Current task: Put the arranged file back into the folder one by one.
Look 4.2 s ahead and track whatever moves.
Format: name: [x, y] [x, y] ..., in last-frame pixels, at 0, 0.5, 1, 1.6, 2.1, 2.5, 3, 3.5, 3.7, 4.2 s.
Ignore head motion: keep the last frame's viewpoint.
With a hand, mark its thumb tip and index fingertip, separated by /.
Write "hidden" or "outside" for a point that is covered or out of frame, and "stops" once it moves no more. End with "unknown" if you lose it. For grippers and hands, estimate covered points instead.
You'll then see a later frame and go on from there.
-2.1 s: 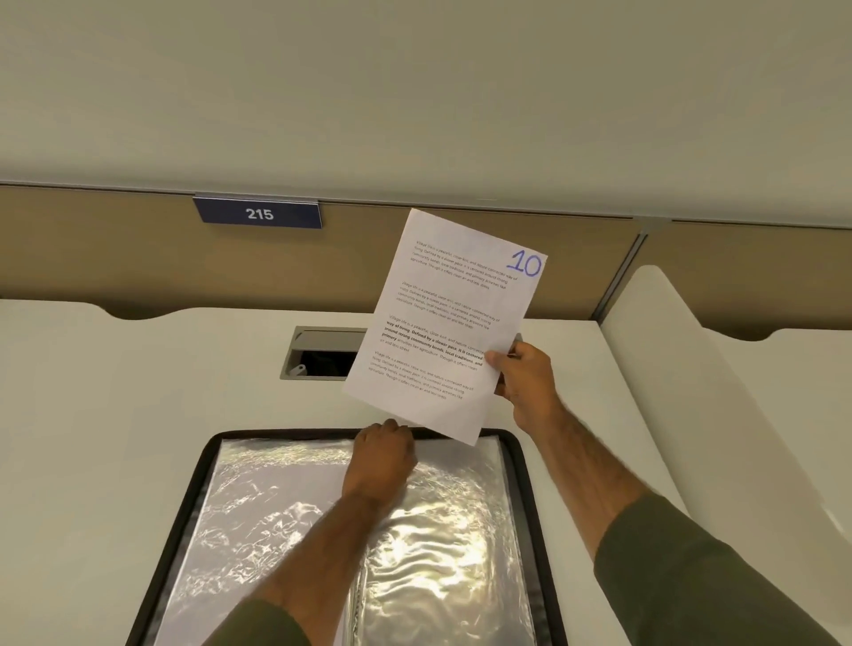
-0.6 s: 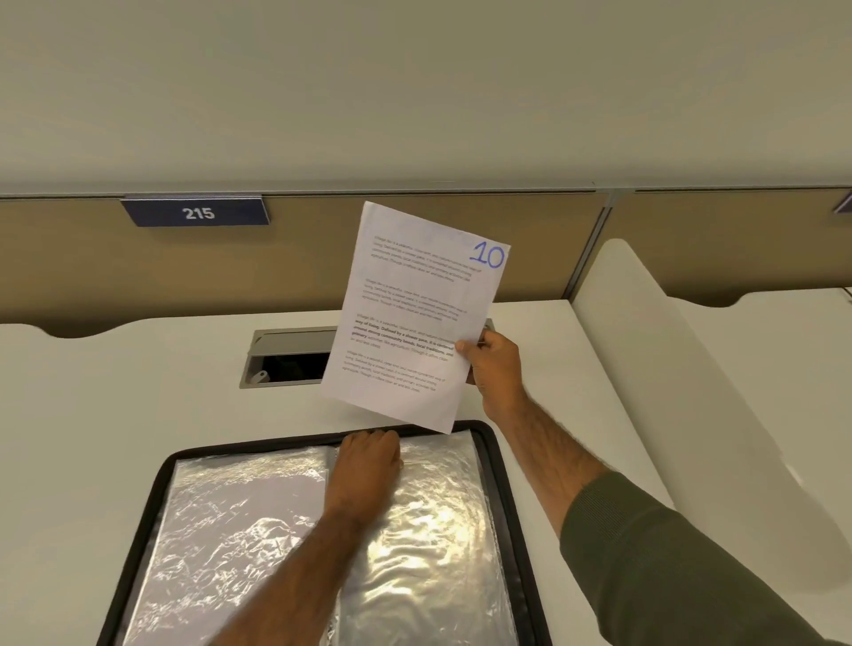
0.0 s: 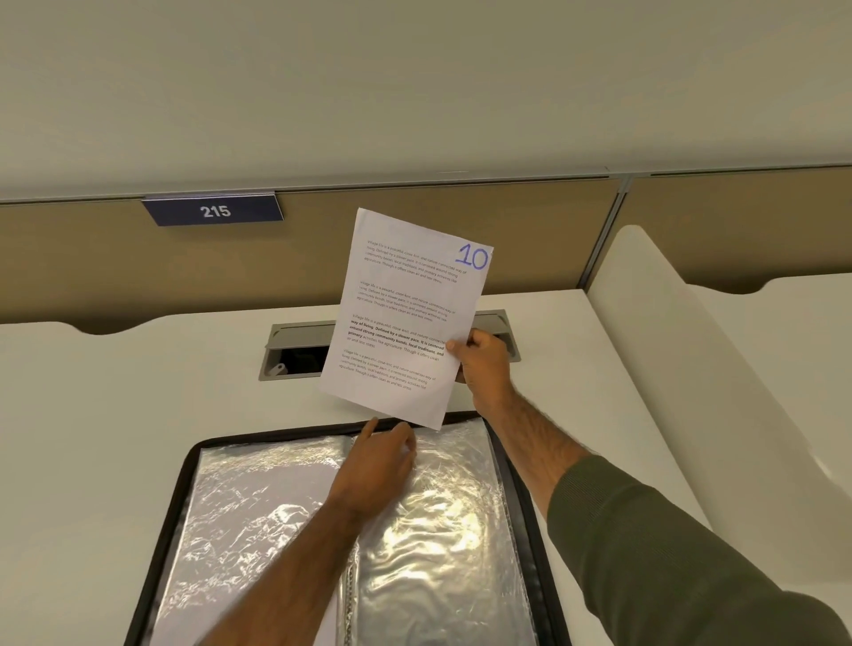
printed sheet numbered 10: [407, 317] [421, 337] [421, 356] [417, 361] [424, 357] [415, 373] [407, 382] [416, 417] [420, 435] [427, 500]
left hand: [413, 446]/[413, 447] [411, 438]/[418, 436] [377, 439]/[382, 438] [381, 441]/[384, 441] [375, 426]/[378, 412] [356, 382]/[360, 380] [350, 391]/[352, 386] [366, 392]/[360, 380] [359, 371]/[344, 342] [361, 418]/[375, 392]
right hand: [449, 347]/[447, 338] [465, 357]/[462, 349] [471, 361]/[468, 353] [470, 362]/[467, 354] [472, 368]/[471, 357] [459, 371]/[457, 370] [460, 374]/[462, 377] [455, 374]/[455, 373] [456, 389]/[454, 386] [463, 389]/[448, 390]

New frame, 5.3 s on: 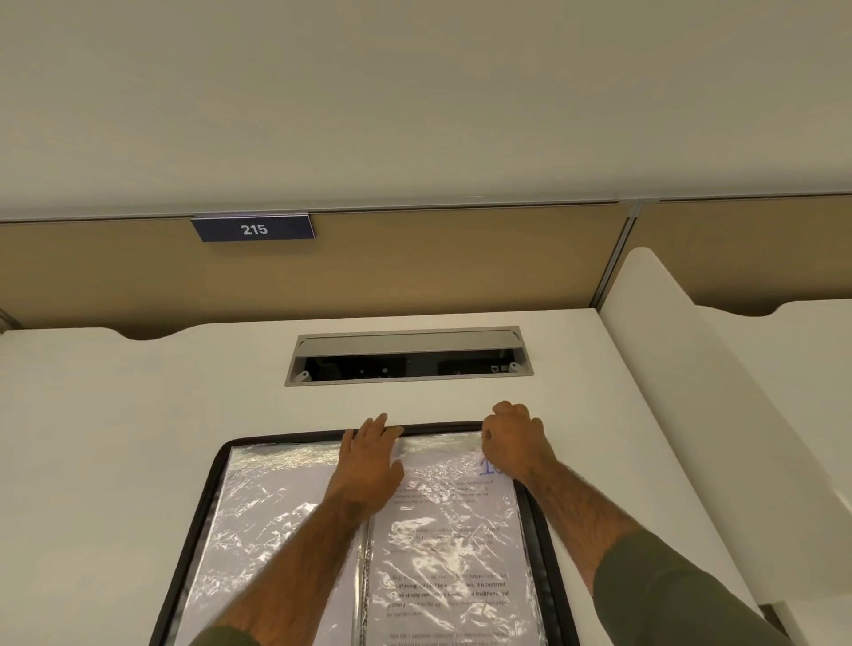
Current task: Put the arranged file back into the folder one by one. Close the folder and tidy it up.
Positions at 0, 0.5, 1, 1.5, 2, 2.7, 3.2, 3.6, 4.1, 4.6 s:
black zip folder with blue stripe: [365, 559] [365, 559] [365, 559] [365, 559] [340, 602] [297, 625] [347, 577] [364, 583] stops
left hand: [398, 456]/[398, 423] outside/[253, 591] outside/[178, 602] [160, 581]/[193, 600] [82, 580]/[177, 609] [235, 623]/[305, 610] outside/[390, 574] outside/[391, 588] outside/[300, 578] [194, 598]/[173, 562]
right hand: [488, 437]/[486, 434] [435, 598]/[456, 538] [329, 644]/[363, 587] outside/[238, 635] outside/[174, 644] [361, 597]/[381, 590] [517, 584]/[521, 587] [486, 610]/[512, 588] [478, 627]/[506, 580] [267, 645]/[314, 616]

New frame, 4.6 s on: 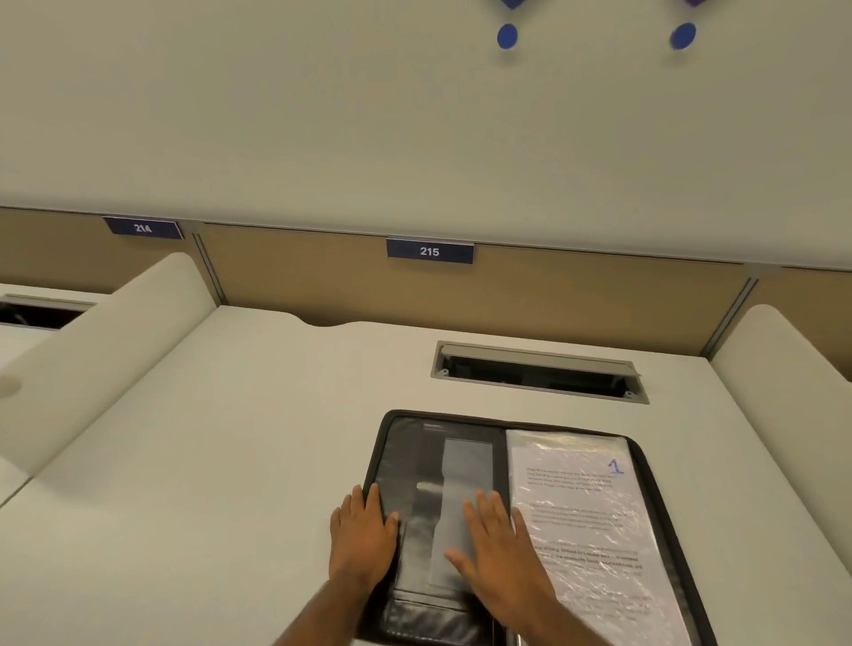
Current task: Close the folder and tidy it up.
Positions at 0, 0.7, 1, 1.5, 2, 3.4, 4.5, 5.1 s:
black zip folder with blue stripe: [511, 533] [507, 527] [503, 529] [487, 522] [545, 527] [598, 542] stops
left hand: [391, 506]/[369, 481] [364, 483]/[360, 478] [358, 484]/[359, 476] [363, 422]/[382, 436] [501, 466]/[507, 428] [610, 565]/[570, 507] outside/[518, 583] outside
right hand: [450, 550]/[470, 549] [378, 545]/[419, 497] [376, 543]/[421, 502] [390, 465]/[432, 436] [480, 418]/[517, 385] [656, 551]/[667, 506] [618, 613]/[639, 581] outside

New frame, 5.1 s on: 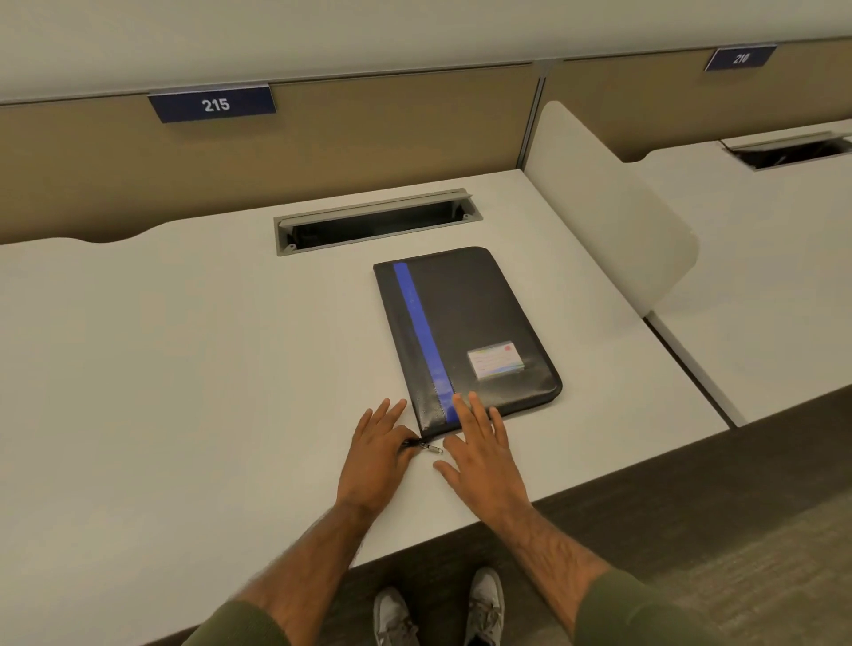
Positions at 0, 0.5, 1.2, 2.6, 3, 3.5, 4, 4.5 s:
black zip folder with blue stripe: [461, 336] [462, 338] [463, 338] [464, 345] [459, 351] [455, 348] [449, 344] [445, 346]
left hand: [418, 442]/[418, 434] [416, 444]/[411, 446] [413, 443]/[408, 444] [399, 434]/[394, 455] [417, 429]/[409, 435] [524, 369]/[518, 358] [516, 351]/[521, 347] [528, 401]/[531, 367]
right hand: [437, 466]/[450, 453] [432, 458]/[444, 457] [467, 447]/[474, 442] [554, 432]/[567, 418] [556, 423]/[568, 418] [574, 366]/[544, 380] [566, 349]/[564, 371] [537, 350]/[548, 339]

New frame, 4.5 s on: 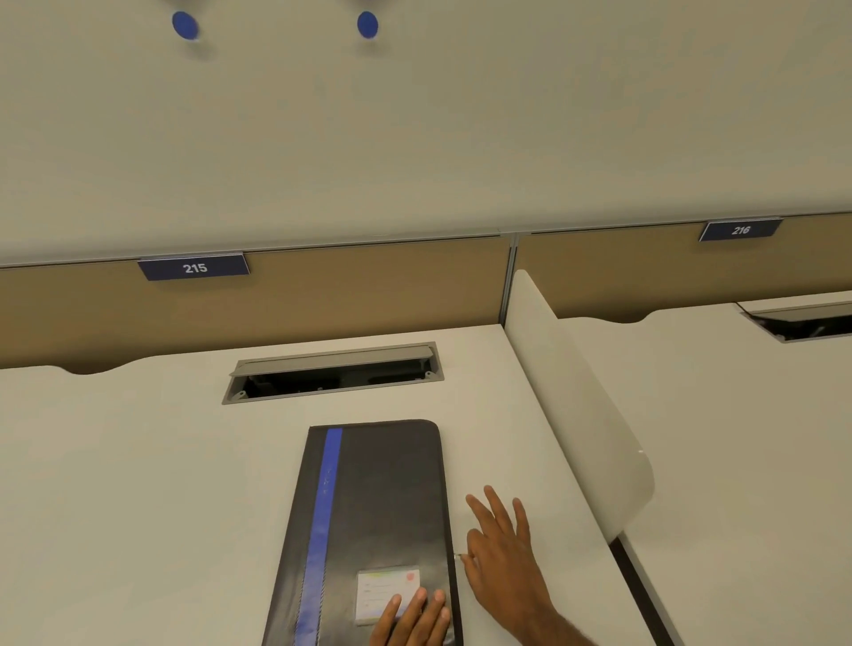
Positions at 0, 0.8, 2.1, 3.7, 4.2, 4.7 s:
black zip folder with blue stripe: [367, 535] [373, 533] [381, 523] [369, 504] [363, 508] [371, 507]
left hand: outside/[441, 601] [420, 441]/[409, 409] [429, 450]/[420, 418] [329, 443]/[300, 424] [325, 448]/[299, 426] [323, 456]/[303, 429]
right hand: [456, 574]/[475, 557] [457, 577]/[477, 575] [452, 438]/[449, 428] unknown

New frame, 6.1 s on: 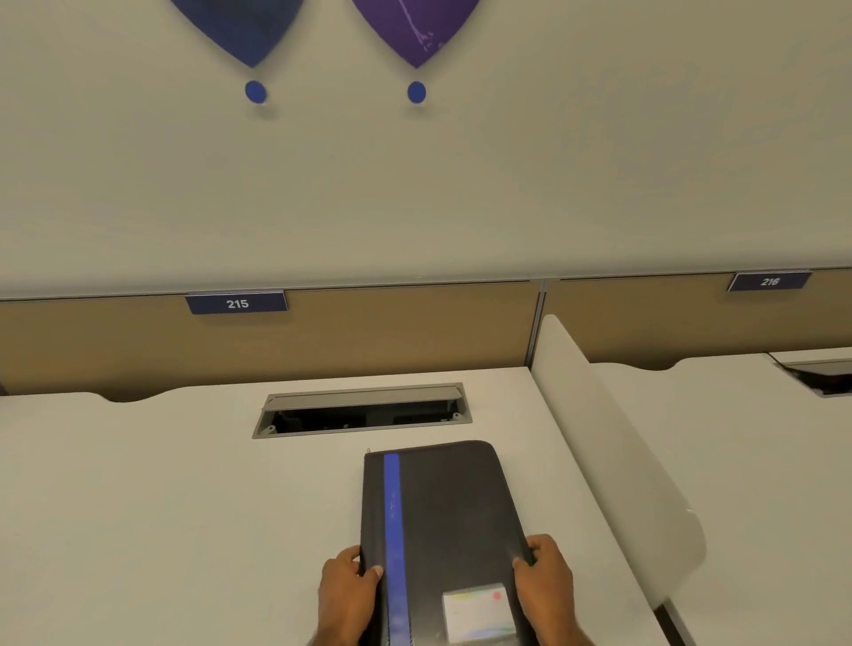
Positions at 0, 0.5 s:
black zip folder with blue stripe: [443, 553] [464, 521]
left hand: [379, 572]/[373, 555] [406, 529]/[399, 521]
right hand: [520, 560]/[521, 551] [529, 521]/[527, 512]

